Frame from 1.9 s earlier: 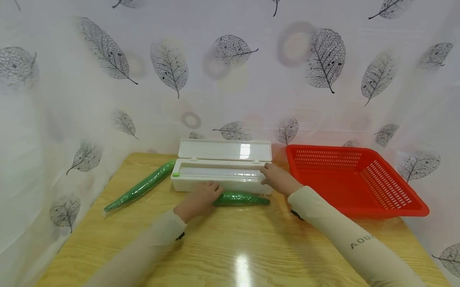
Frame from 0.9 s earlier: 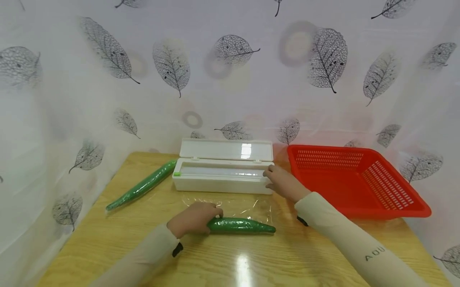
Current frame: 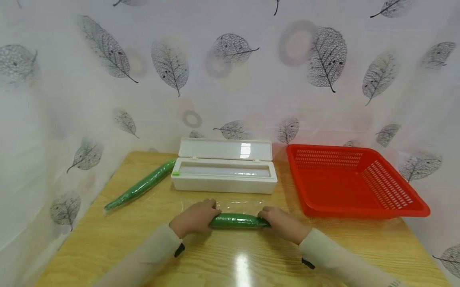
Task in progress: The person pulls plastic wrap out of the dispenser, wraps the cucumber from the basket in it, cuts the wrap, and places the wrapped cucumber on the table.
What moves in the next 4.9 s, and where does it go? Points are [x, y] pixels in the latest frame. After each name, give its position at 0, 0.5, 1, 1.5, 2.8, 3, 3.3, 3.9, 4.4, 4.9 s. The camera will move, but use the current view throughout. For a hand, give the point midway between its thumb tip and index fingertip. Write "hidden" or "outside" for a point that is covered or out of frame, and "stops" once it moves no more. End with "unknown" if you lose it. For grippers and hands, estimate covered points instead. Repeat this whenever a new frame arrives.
green cucumber in plastic wrap: [233, 221] [231, 218] [230, 218] [230, 217] [230, 215] [230, 214] [230, 213] stops
left hand: [214, 222] [214, 218] [214, 219] [213, 217] [211, 218] [211, 216] [212, 214] stops
right hand: [260, 226] [262, 219] [260, 218] [260, 216] [259, 216] [260, 215] [261, 217] [254, 217] [261, 217] [263, 214]

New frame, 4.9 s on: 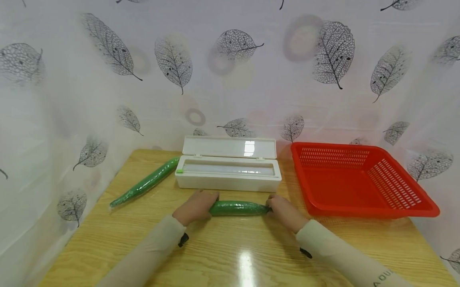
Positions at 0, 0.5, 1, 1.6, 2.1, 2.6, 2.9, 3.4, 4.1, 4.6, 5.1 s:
left hand: [214, 210] [213, 205] [210, 205] [209, 206] [203, 205] [198, 210] [198, 211] [197, 213] [191, 209] [191, 210] [197, 201]
right hand: [267, 212] [269, 209] [270, 205] [241, 206] [253, 204] [251, 207] [253, 209] [256, 217] [258, 212] stops

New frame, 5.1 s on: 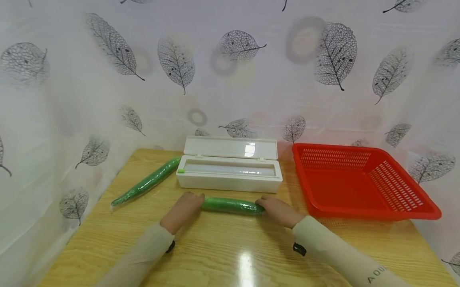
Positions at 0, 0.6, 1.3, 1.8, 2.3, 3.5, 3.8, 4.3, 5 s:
left hand: [198, 201] [201, 204] [206, 207] [207, 208] [208, 210] [207, 202] [207, 205] [208, 200] [210, 198]
right hand: [259, 211] [257, 210] [259, 206] [261, 206] [261, 205] [270, 206] [273, 208] stops

